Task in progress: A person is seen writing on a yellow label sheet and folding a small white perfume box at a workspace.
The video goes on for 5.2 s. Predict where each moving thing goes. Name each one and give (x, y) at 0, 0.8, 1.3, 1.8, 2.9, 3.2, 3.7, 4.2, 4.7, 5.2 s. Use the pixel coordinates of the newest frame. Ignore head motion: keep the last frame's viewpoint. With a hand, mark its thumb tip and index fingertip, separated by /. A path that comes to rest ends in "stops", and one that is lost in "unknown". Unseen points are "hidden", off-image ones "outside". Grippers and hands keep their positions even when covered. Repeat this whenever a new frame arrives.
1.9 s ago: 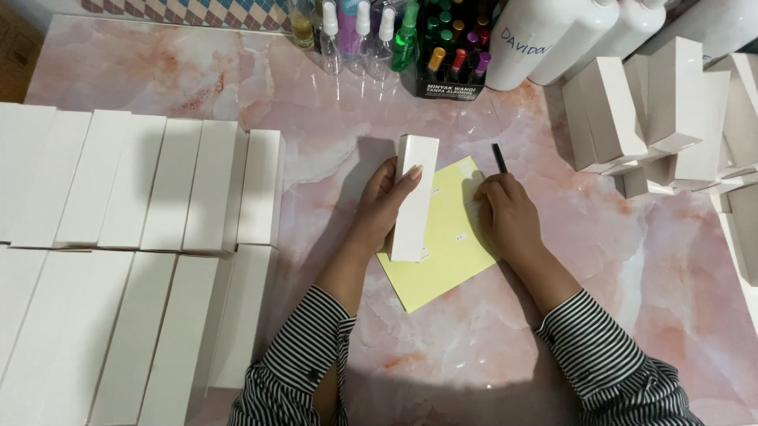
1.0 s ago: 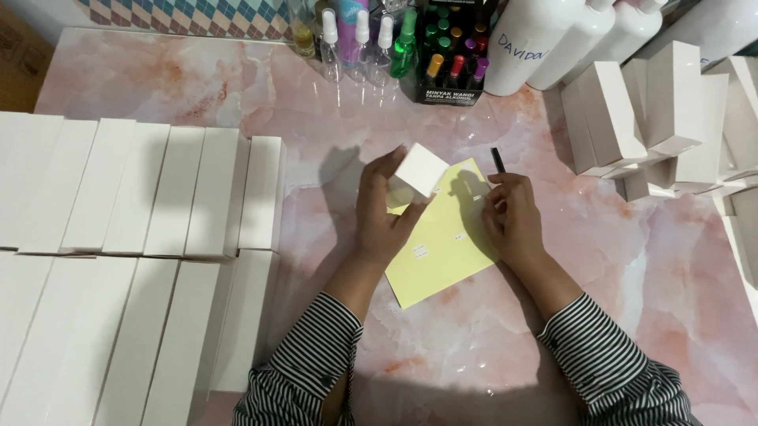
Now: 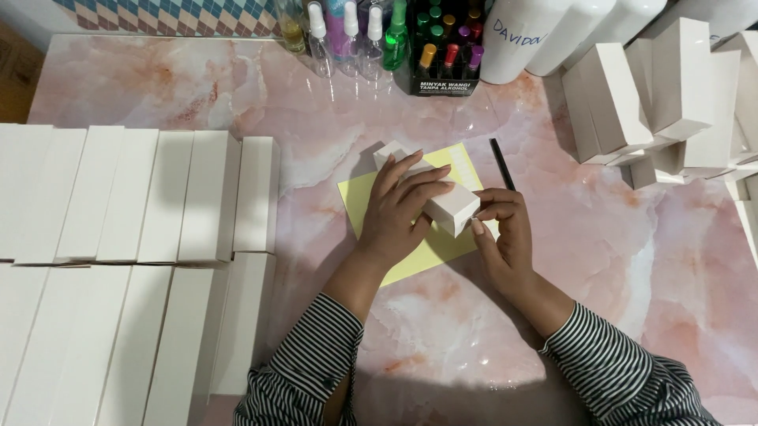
small white perfume box: (431, 191) (432, 192) (432, 192) (432, 192) (436, 221) (434, 216) (432, 201) (442, 211) (452, 215) (436, 207)
left hand: (428, 206)/(452, 188) (426, 206)/(455, 188) (426, 206)/(455, 188) (427, 209)/(455, 189) (431, 192)/(449, 184) (418, 193)/(436, 179) (430, 188)/(432, 158) (446, 208)/(445, 164) (443, 204)/(446, 166) (426, 190)/(434, 163)
right hand: (479, 219)/(484, 217) (475, 219)/(486, 216) (480, 214)/(496, 212) (468, 223)/(497, 217) (466, 222)/(466, 183) (447, 236)/(464, 184) (434, 251)/(442, 194) (457, 229)/(479, 171) (473, 217)/(485, 173) (442, 240)/(442, 190)

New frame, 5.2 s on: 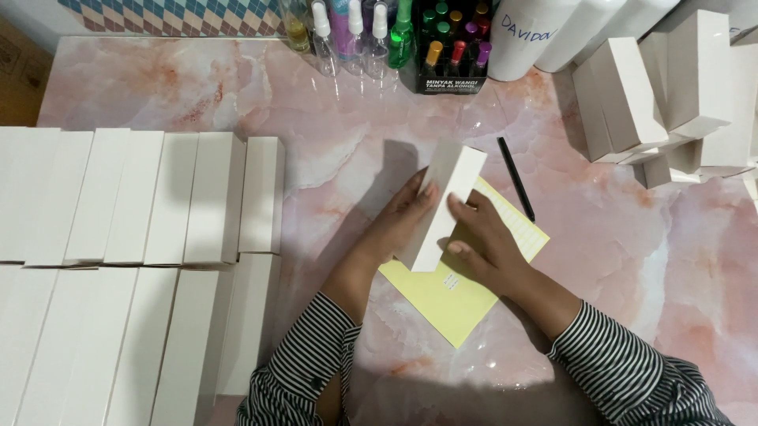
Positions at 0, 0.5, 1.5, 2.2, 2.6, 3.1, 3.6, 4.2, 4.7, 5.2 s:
small white perfume box: (442, 207) (462, 214) (454, 221) (426, 203) (452, 225) (450, 215) (451, 216) (434, 188) (431, 170) (458, 210)
left hand: (431, 190)/(439, 162) (451, 210)/(448, 160) (460, 228)/(458, 178) (405, 171)/(436, 169) (454, 215)/(458, 175) (437, 198)/(450, 165) (446, 202)/(452, 172) (415, 166)/(406, 145) (457, 214)/(442, 170) (438, 208)/(454, 170)
right hand: (448, 241)/(447, 190) (485, 218)/(497, 167) (465, 236)/(502, 169) (429, 278)/(413, 246) (473, 244)/(496, 173) (470, 234)/(474, 193) (461, 239)/(470, 179) (455, 268)/(455, 202) (448, 235)/(450, 218) (461, 231)/(464, 209)

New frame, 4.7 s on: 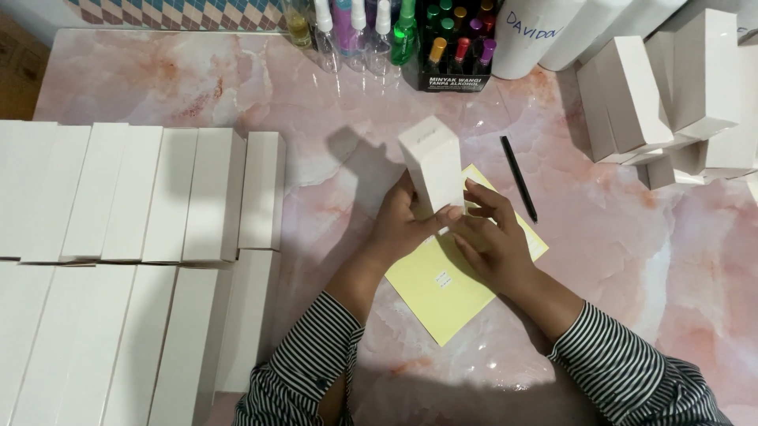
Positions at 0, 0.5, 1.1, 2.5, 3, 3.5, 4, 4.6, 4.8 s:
small white perfume box: (434, 168) (461, 209) (462, 207) (313, 160) (266, 157) (261, 166) (259, 180) stops
left hand: (459, 213)/(444, 168) (440, 207)/(457, 168) (427, 204)/(452, 171) (312, 282)/(290, 245) (299, 248)/(281, 213) (292, 241)/(279, 210) (289, 238)/(263, 205) (466, 306)/(471, 268) (479, 317)/(489, 277)
right hand: (450, 234)/(451, 217) (462, 230)/(466, 208) (460, 245)/(496, 191) (333, 224)/(351, 175) (297, 236)/(298, 192) (348, 250)/(344, 220) (291, 266)/(276, 238) (409, 280)/(404, 255) (434, 295)/(433, 272)

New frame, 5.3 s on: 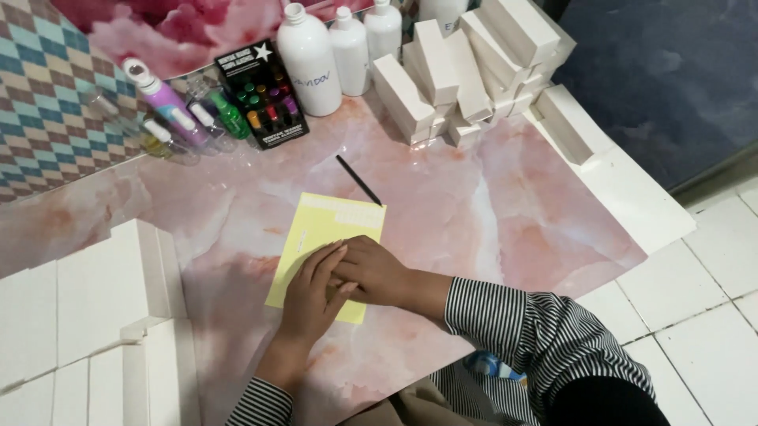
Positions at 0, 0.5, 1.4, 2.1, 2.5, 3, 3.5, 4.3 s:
small white perfume box: (572, 124) (572, 124) (552, 149) (286, 219) (277, 213) (289, 220) (288, 222) (284, 224)
left hand: (352, 281)/(345, 246) (539, 184)/(544, 147) (565, 173)/(524, 157) (272, 219)/(241, 202) (257, 216)/(240, 198) (258, 219)/(255, 195) (248, 230)/(262, 215) (243, 211)/(271, 203)
right hand: (330, 289)/(321, 268) (522, 168)/(527, 167) (577, 167)/(589, 157) (311, 257)/(313, 237) (285, 245)/(287, 226) (285, 252)/(274, 230) (287, 261)/(273, 229) (293, 244)/(280, 204)

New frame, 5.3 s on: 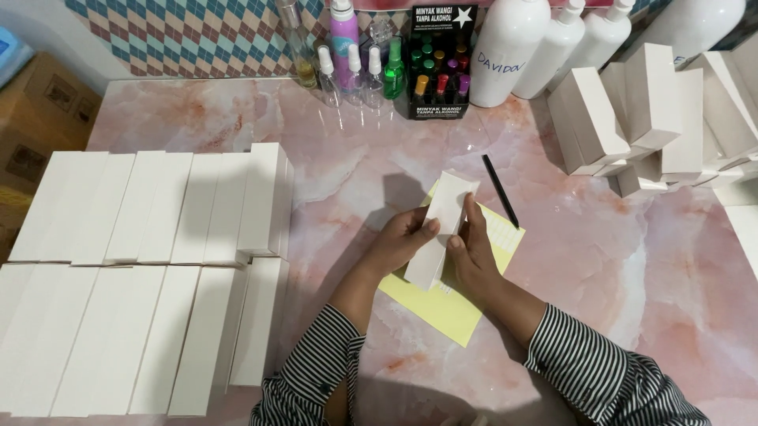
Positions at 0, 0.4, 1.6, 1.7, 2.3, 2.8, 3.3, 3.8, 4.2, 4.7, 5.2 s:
small white perfume box: (441, 230) (419, 210) (413, 209) (403, 202) (429, 213) (402, 194) (433, 216) (442, 225) (424, 205) (429, 213) (441, 226)
left hand: (445, 218)/(449, 232) (403, 196)/(413, 175) (403, 191)/(405, 172) (396, 180)/(402, 167) (431, 209)/(436, 197) (378, 183)/(402, 171) (439, 224)/(439, 201) (444, 224)/(451, 191) (407, 192)/(414, 187) (419, 200)/(436, 190) (433, 207)/(445, 196)
right hand: (458, 238)/(473, 195) (422, 246)/(413, 212) (422, 251)/(416, 216) (415, 260)/(406, 232) (430, 243)/(429, 209) (417, 254)/(407, 225) (440, 242)/(437, 209) (450, 232)/(484, 188) (431, 248)/(418, 213) (439, 241)/(431, 205) (457, 224)/(469, 182)

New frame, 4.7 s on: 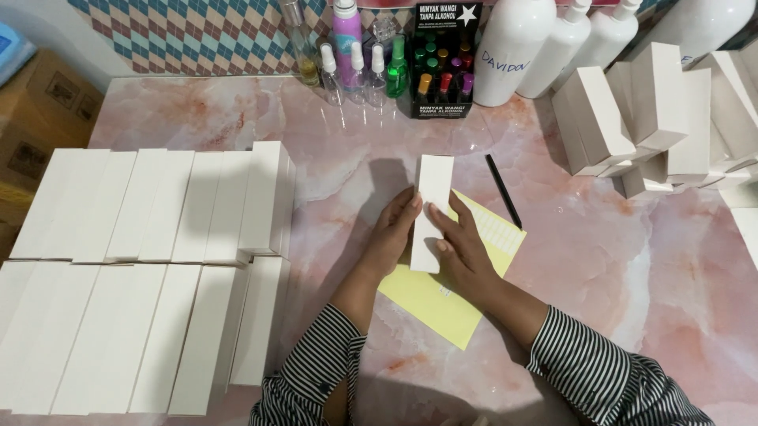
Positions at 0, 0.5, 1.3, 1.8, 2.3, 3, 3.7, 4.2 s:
small white perfume box: (431, 213) (443, 226) (435, 226) (428, 220) (416, 214) (425, 223) (440, 241) (455, 199)
left hand: (421, 200)/(438, 190) (435, 207)/(448, 196) (434, 208)/(440, 178) (411, 199)/(427, 189) (408, 195)/(398, 167) (413, 200)/(432, 194) (413, 195)/(445, 210) (410, 192)/(405, 170)
right hand: (441, 241)/(433, 205) (459, 224)/(472, 182) (453, 234)/(458, 194) (440, 235)/(441, 196) (419, 253)/(409, 224) (429, 246)/(434, 207) (456, 232)/(487, 204) (483, 208)/(515, 195)

